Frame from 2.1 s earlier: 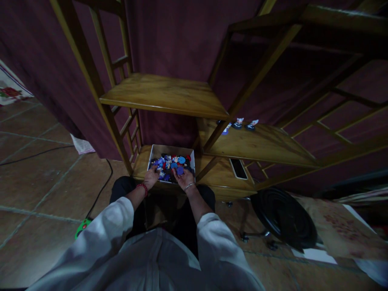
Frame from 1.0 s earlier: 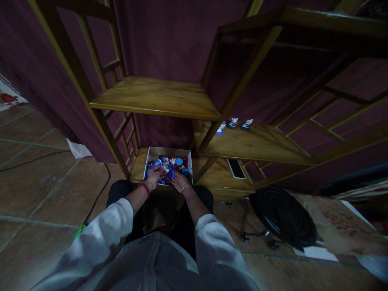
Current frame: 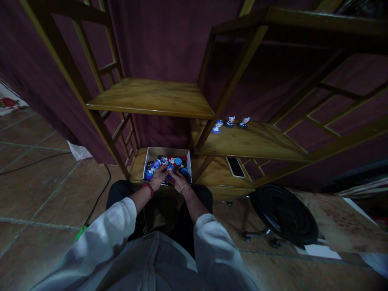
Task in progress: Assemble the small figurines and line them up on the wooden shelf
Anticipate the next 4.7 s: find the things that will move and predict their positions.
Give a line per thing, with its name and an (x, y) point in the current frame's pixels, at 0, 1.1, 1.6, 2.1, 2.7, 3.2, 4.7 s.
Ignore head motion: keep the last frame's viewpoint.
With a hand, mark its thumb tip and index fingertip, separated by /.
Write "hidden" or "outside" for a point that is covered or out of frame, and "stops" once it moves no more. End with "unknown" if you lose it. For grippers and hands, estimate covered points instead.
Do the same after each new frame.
purple and white figurine: (170, 167) (170, 168) (171, 169) (171, 169) (170, 170) (168, 172) (166, 175)
left hand: (170, 171)/(170, 168) (170, 181)/(169, 175) (169, 180)/(169, 173) unknown

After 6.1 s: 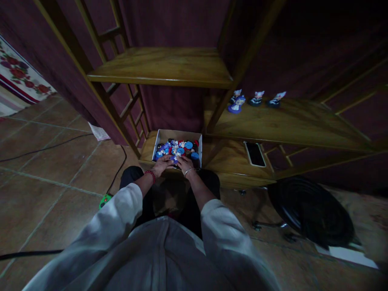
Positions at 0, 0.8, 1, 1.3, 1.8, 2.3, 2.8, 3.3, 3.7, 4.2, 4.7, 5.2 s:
purple and white figurine: (176, 158) (176, 158) (177, 154) (178, 153) stops
round purple figurine base: (173, 161) (174, 158) (174, 158) (174, 157) (178, 154) (175, 155) (175, 156) stops
left hand: (175, 162)/(173, 157) (174, 162)/(172, 158) (174, 160)/(172, 156) (174, 159)/(173, 154) (178, 158)/(177, 150) (173, 157)/(173, 152) (173, 156)/(174, 152) (173, 155)/(173, 154) stops
right hand: (176, 157)/(178, 158) (176, 158)/(177, 157) (176, 156)/(178, 152) (177, 155)/(180, 149) (181, 154)/(184, 151) (178, 155)/(181, 148) (179, 155)/(181, 148) (178, 155)/(180, 148) (178, 156)/(179, 149) stops

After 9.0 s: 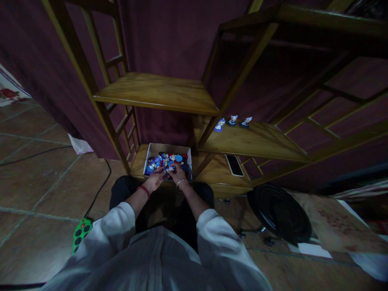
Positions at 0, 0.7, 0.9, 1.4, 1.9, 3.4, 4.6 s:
left hand: (166, 172)/(165, 167) (167, 169)/(165, 166) (166, 169)/(165, 166) (166, 169)/(165, 166) (166, 168)/(165, 166) (170, 166)/(167, 165) (173, 167)/(170, 164)

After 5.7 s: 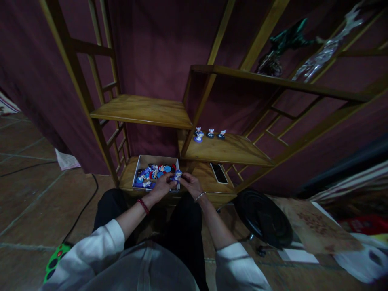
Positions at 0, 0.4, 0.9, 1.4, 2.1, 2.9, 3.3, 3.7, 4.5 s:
purple and white figurine: (178, 174) (185, 174) (196, 172) (203, 170) (210, 163) (218, 146) (216, 142) (216, 138) (212, 137)
round purple figurine base: (176, 178) (183, 178) (192, 176) (199, 174) (206, 166) (214, 150) (213, 145) (213, 142) (211, 141)
left hand: (178, 183)/(178, 176) (184, 183)/(184, 176) (193, 183)/(193, 174) (200, 179)/(201, 171) (207, 171)/(208, 163) (209, 158)/(213, 153) (214, 157)/(213, 149) (216, 154)/(213, 147) (214, 152)/(211, 148)
right hand: (178, 179)/(178, 178) (185, 182)/(184, 177) (194, 178)/(193, 174) (203, 175)/(202, 173) (210, 167)/(209, 163) (217, 149)/(216, 147) (215, 144)/(215, 142) (214, 140)/(215, 140) (211, 138)/(212, 138)

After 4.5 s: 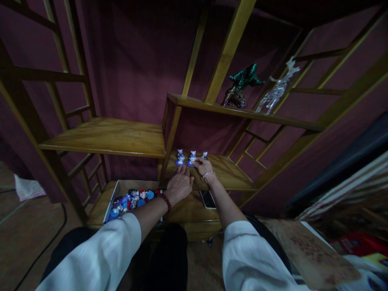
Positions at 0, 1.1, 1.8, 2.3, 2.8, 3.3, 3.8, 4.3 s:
left hand: (193, 178)/(190, 172) (181, 173)/(181, 166) (183, 167)/(179, 159) (183, 166)/(178, 156) unknown

